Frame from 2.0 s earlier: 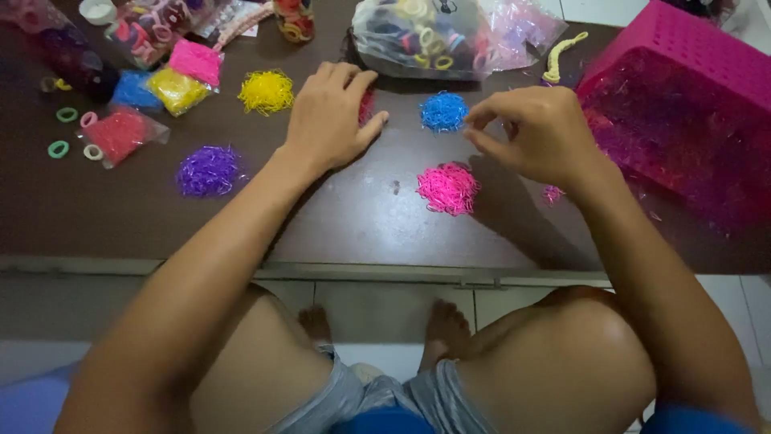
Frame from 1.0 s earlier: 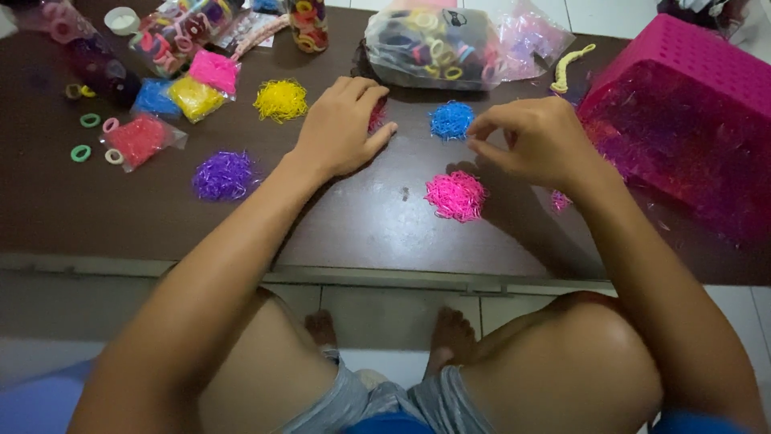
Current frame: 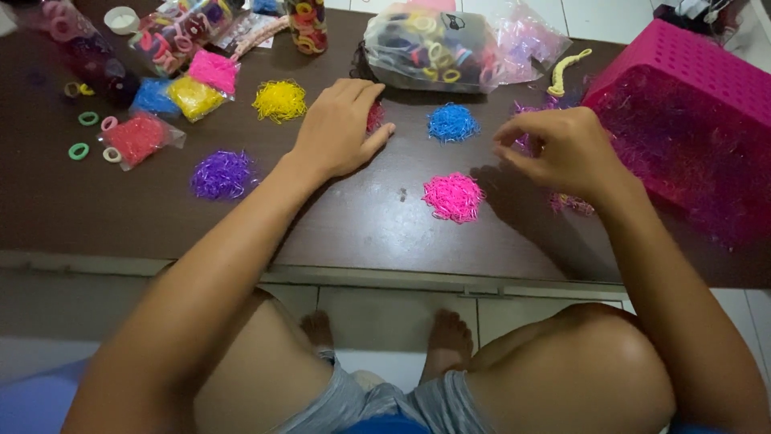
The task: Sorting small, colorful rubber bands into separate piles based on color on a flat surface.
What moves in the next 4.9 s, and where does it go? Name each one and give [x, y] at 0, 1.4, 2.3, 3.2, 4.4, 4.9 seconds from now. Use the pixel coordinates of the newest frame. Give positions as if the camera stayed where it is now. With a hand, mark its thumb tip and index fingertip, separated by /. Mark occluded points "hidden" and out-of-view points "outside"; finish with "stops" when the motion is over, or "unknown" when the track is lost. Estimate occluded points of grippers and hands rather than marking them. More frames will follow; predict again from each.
left hand: [388, 126]/[379, 84] [386, 127]/[380, 82] [395, 125]/[392, 85] [397, 143]/[387, 144] stops
right hand: [502, 148]/[499, 140] [500, 157]/[497, 145] [550, 144]/[542, 130] [539, 157]/[544, 145] [546, 154]/[546, 143] [558, 150]/[553, 137]

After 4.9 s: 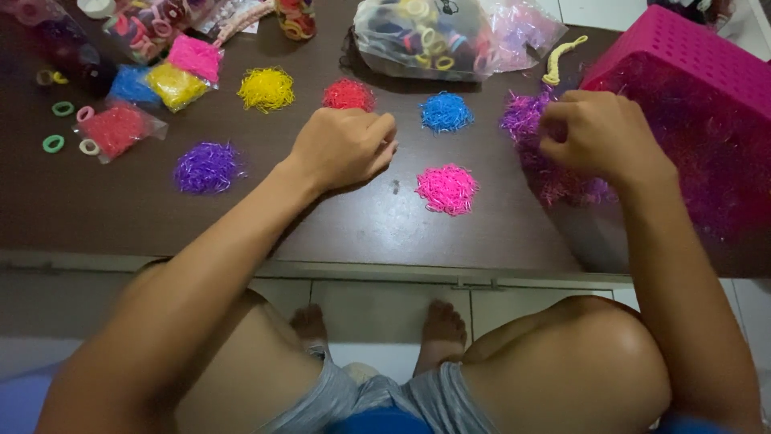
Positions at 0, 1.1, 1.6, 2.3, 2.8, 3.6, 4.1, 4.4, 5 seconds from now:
small rubber band: hidden [529, 133] [454, 162] [418, 101] hidden hidden hidden hidden hidden
left hand: [389, 137]/[379, 134] [394, 138]/[383, 130] [448, 168]/[441, 159] [415, 98]/[407, 94] [403, 106]/[397, 96] [429, 135]/[396, 99] [433, 142]/[410, 102] [418, 140]/[418, 133] [424, 151]/[430, 141]
right hand: [553, 140]/[548, 127] [543, 130]/[534, 124] [467, 152]/[460, 146] [509, 135]/[504, 121] [518, 133]/[513, 121] [525, 137]/[517, 121] [527, 138]/[521, 122] [534, 136]/[523, 121] [554, 134]/[537, 117]

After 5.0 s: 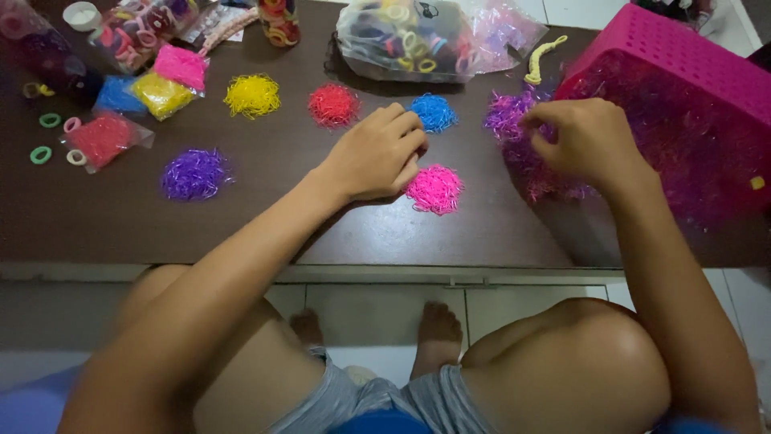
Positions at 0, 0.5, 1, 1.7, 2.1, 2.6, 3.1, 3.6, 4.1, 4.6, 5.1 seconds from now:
small pink rubber band: hidden hidden hidden hidden hidden hidden [483, 163] [467, 168] [450, 172] hidden hidden
left hand: [414, 156]/[419, 146] [436, 203]/[445, 155] [442, 218]/[457, 163] [441, 220]/[457, 164] [443, 220]/[457, 164] [442, 220]/[456, 164] [442, 224]/[451, 161] [443, 223]/[446, 154] stops
right hand: [541, 136]/[524, 120] [563, 134]/[549, 120] [552, 144]/[539, 129] [556, 136]/[555, 131] [557, 125]/[553, 119] [550, 128]/[550, 120] [497, 171]/[491, 158] [483, 176]/[471, 164] [462, 180]/[465, 173] [464, 183]/[468, 175] [563, 118]/[562, 113]

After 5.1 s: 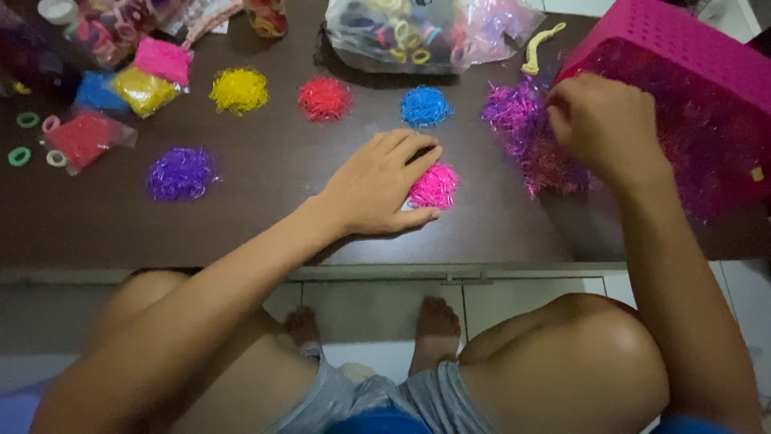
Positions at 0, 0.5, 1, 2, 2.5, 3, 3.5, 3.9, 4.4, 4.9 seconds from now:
small pink rubber band: hidden hidden hidden hidden hidden hidden hidden hidden [510, 139] [480, 157]
right hand: [560, 108]/[559, 103] [531, 147]/[524, 131] [528, 146]/[523, 131] [519, 139]/[519, 128] [537, 134]/[527, 124] [539, 140]/[527, 128] [524, 126]/[526, 117] [512, 152]/[526, 137] [526, 146]/[524, 140] [493, 165]/[494, 153]

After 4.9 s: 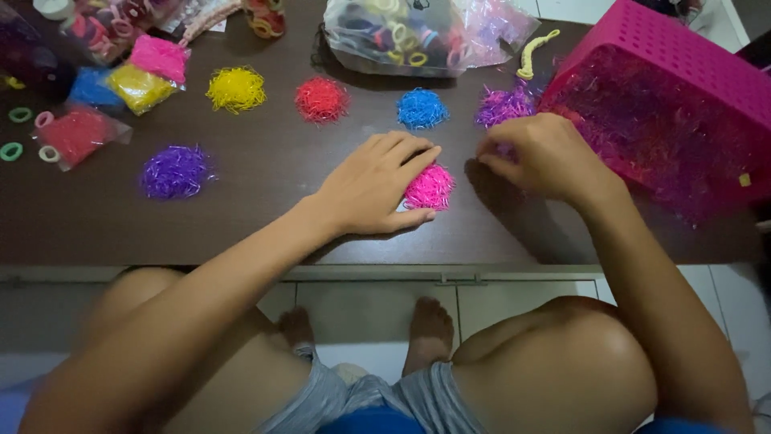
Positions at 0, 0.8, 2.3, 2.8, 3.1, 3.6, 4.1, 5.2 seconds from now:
small pink rubber band: [477, 158] [452, 171] hidden hidden hidden hidden hidden hidden
left hand: [436, 217]/[437, 153] [436, 212]/[438, 147] [366, 147]/[362, 177] [364, 151]/[360, 181] [366, 155]/[360, 181] [393, 203]/[380, 196] [395, 207]/[385, 194] [412, 184]/[406, 168]
right hand: [489, 166]/[490, 154] [466, 175]/[472, 166] [107, 193]/[141, 225] unknown

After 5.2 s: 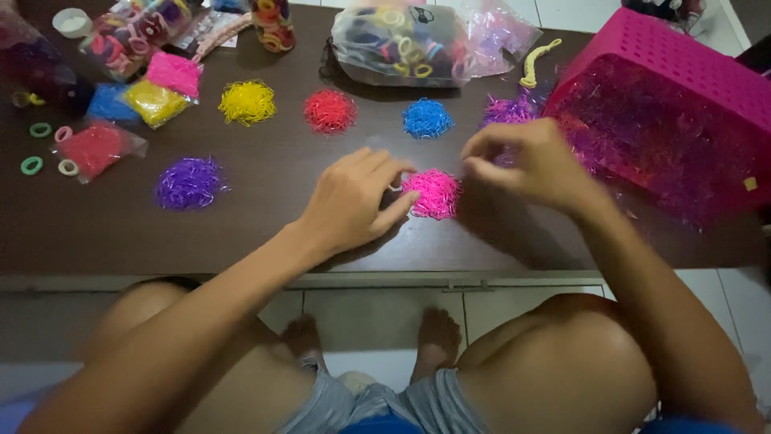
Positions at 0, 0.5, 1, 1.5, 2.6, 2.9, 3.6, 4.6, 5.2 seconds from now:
small purple rubber band: [464, 165] [420, 179] [305, 170] [198, 162] hidden hidden hidden hidden hidden
left hand: [415, 194]/[408, 179] [414, 182]/[414, 176] [301, 138]/[296, 131] [183, 169]/[188, 149] [246, 164]/[219, 161] [317, 197]/[290, 190] [354, 239]/[327, 237] [365, 249]/[337, 241] [362, 248]/[334, 243]
right hand: [470, 166]/[465, 158] [436, 184]/[427, 179] [465, 154]/[454, 146] [533, 126]/[516, 107] [546, 138]/[534, 125] [557, 131]/[548, 122] [555, 143]/[542, 131] [547, 128]/[539, 119] [569, 164]/[593, 154]

